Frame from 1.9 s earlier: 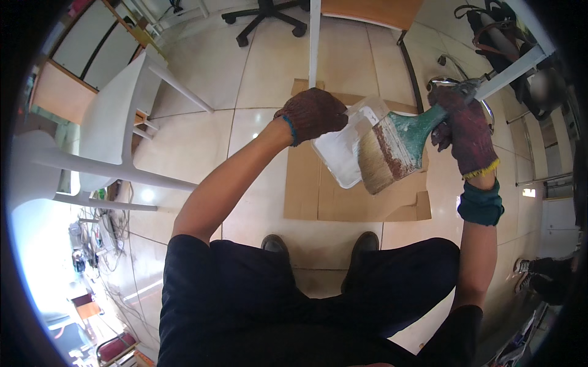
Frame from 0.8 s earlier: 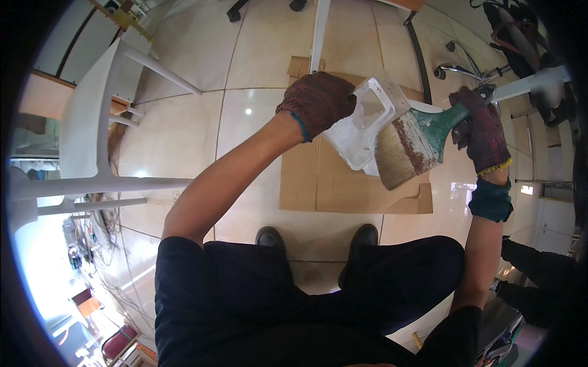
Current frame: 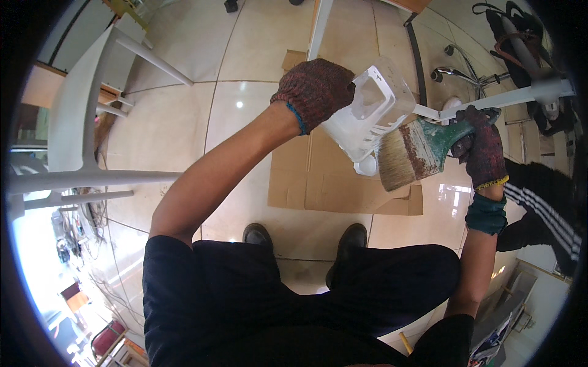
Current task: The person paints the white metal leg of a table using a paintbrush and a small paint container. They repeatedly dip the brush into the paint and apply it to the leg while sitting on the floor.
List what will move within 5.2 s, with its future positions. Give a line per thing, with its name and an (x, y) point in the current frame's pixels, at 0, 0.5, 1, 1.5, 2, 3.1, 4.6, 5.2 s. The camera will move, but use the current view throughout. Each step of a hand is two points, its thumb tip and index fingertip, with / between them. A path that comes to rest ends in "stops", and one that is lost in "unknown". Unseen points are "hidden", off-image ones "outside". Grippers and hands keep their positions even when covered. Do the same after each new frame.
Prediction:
wide paintbrush with green handle: (435, 142) (435, 141) (408, 161) (422, 154) (428, 151) (457, 142) (572, 137) hidden
clear plastic paint tray: (368, 111) (362, 114) (364, 106) (364, 106) (367, 107) (365, 116) (496, 71) (468, 67)
left hand: (351, 88)/(339, 88) (343, 89)/(333, 90) (332, 90)/(335, 88) (342, 89)/(333, 91) (343, 89)/(332, 89) (348, 95)/(337, 95) (494, 40)/(471, 28) (468, 35)/(452, 24)
right hand: (472, 109)/(459, 119) (478, 110)/(465, 112) (424, 154)/(422, 141) (459, 136)/(452, 122) (471, 131)/(461, 121) (501, 129)/(487, 126) unknown

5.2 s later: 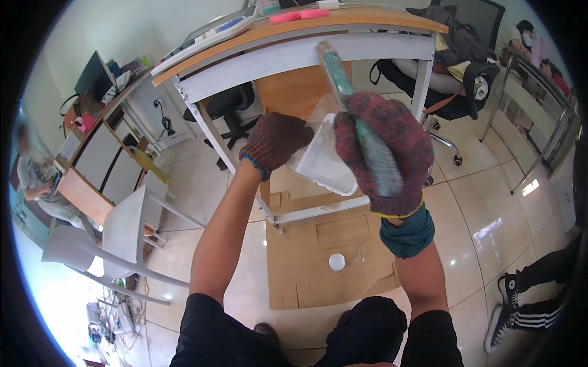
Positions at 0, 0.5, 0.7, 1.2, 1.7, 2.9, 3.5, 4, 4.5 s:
wide paintbrush with green handle: (347, 99) (463, 85) (451, 81) (437, 84) (399, 84) (360, 95) (380, 109) (356, 173) (346, 184)
clear plastic paint tray: (323, 153) (331, 154) (328, 158) (322, 164) (322, 169) (296, 181) (295, 183) (296, 203) (285, 212)
left hand: (304, 136)/(297, 136) (298, 145)/(296, 145) (295, 154)/(294, 153) (294, 156)/(289, 158) (287, 166)/(284, 162) (263, 179)/(267, 177) (268, 182)/(265, 178) (277, 186)/(276, 183) (271, 187)/(269, 190)
right hand: (348, 127)/(356, 103) (480, 96)/(488, 88) (451, 95)/(467, 82) (435, 94)/(450, 82) (406, 109)/(421, 90) (398, 106)/(408, 88) (420, 120)/(432, 102) (394, 140)/(389, 139) (379, 152)/(374, 156)

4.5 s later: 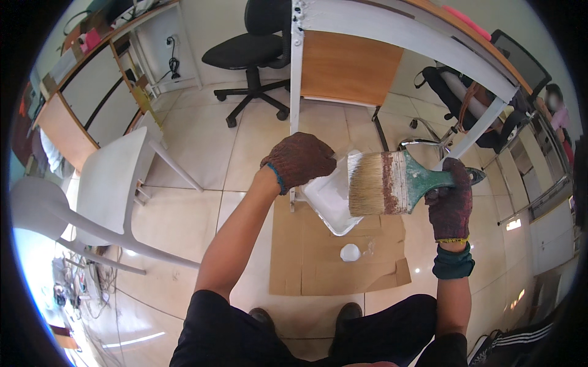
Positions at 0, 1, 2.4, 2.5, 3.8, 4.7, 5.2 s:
wide paintbrush with green handle: (413, 182) (424, 184) (380, 187) (379, 187) (414, 168) (377, 192) (413, 193)
left hand: (327, 162)/(318, 165) (332, 163)/(324, 159) (335, 167)/(327, 166) (336, 167)/(328, 166) (333, 167)/(325, 166) (344, 169)/(339, 166) (340, 171)/(326, 171)
right hand: (457, 163)/(447, 163) (465, 162)/(455, 160) (397, 126)/(393, 142) (396, 126)/(392, 142) (435, 114)/(428, 125) (395, 142)/(393, 151) (454, 149)/(442, 157)

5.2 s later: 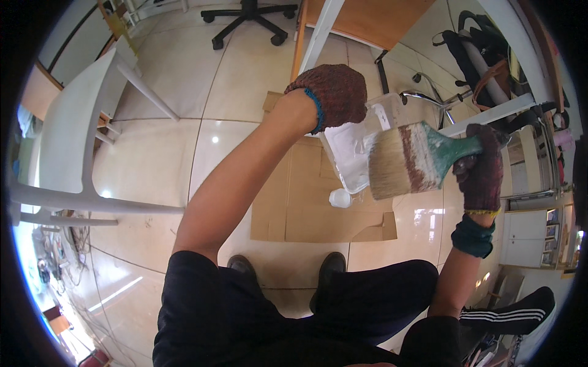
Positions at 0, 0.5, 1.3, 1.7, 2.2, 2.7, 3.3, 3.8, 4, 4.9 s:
wide paintbrush with green handle: (435, 154) (435, 164) (429, 162) (420, 159) (424, 155) (452, 169) (475, 175) (429, 188) (420, 190) (415, 198)
clear plastic paint tray: (358, 145) (361, 143) (358, 139) (360, 132) (351, 129) (359, 138) (368, 149) (374, 170) (375, 181) (377, 191)
left hand: (361, 110)/(342, 107) (362, 111)/(344, 105) (361, 107)/(346, 102) (354, 107)/(345, 103) (337, 101)/(343, 101) (351, 115)/(354, 109) (355, 123)/(377, 113) (357, 172)/(352, 165) (363, 179)/(355, 178) (366, 189)/(359, 187)
right hand: (488, 126)/(472, 128) (481, 141)/(467, 143) (476, 144)/(464, 141) (474, 143)/(457, 142) (476, 147)/(461, 143) (497, 168)/(480, 159) (498, 174)/(485, 165) (457, 173)/(443, 173) (446, 173)/(435, 174) (432, 180)/(425, 180)

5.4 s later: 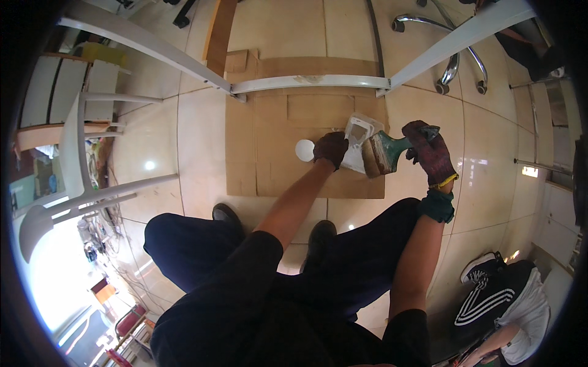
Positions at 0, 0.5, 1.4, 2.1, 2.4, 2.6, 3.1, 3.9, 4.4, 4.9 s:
wide paintbrush with green handle: (392, 149) (390, 151) (382, 150) (375, 146) (371, 144) (369, 143) (394, 142) (428, 159) (469, 156) (560, 117)
clear plastic paint tray: (360, 143) (357, 143) (360, 149) (360, 149) (360, 149) (360, 149) (360, 149) (385, 117) (406, 103) (517, 80)
left hand: (347, 140)/(342, 140) (349, 136)/(338, 132) (370, 193)/(358, 159) (442, 146)/outside (407, 175)/(430, 55) (317, 147)/(324, 127) (336, 135)/(330, 134) (369, 110)/(360, 109) (377, 89)/(359, 88) (468, 22)/(431, 16)
right hand: (410, 131)/(406, 129) (404, 132)/(400, 132) (385, 130)/(387, 132) (364, 123)/(365, 122) (364, 121)/(366, 122) (365, 121)/(367, 121) (407, 123)/(406, 130) (463, 142)/(454, 143) (513, 168)/(501, 153) unknown

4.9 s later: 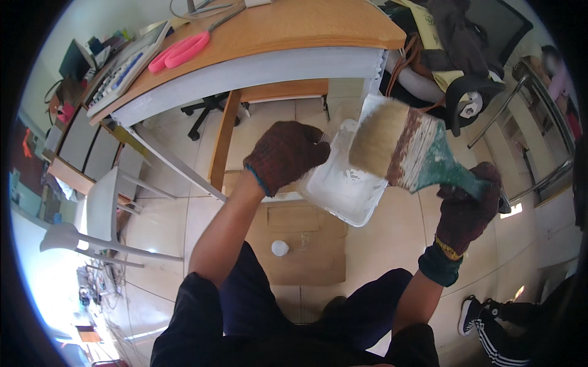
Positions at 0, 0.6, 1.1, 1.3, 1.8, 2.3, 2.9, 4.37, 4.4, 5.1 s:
wide paintbrush with green handle: (434, 161) (459, 115) (452, 126) (451, 121) (442, 132) (435, 134) (431, 139) (426, 129) stops
clear plastic paint tray: (345, 172) (362, 169) (368, 172) (371, 174) (373, 175) (373, 177) (368, 177) stops
left hand: (326, 148)/(313, 151) (342, 149)/(326, 147) (349, 153)/(332, 148) (349, 155)/(335, 148) (350, 156)/(335, 147) (342, 158)/(332, 157) (338, 156)/(324, 156) (334, 157)/(319, 162) (334, 158)/(319, 162) (328, 155)/(311, 169)
right hand: (495, 190)/(482, 168) (519, 153)/(508, 131) (512, 159)/(503, 137) (512, 161)/(502, 138) (499, 170)/(492, 148) (491, 169)/(483, 147) (482, 169)/(476, 150) (474, 167)/(482, 143) (474, 168)/(482, 144) (470, 176)/(478, 152)

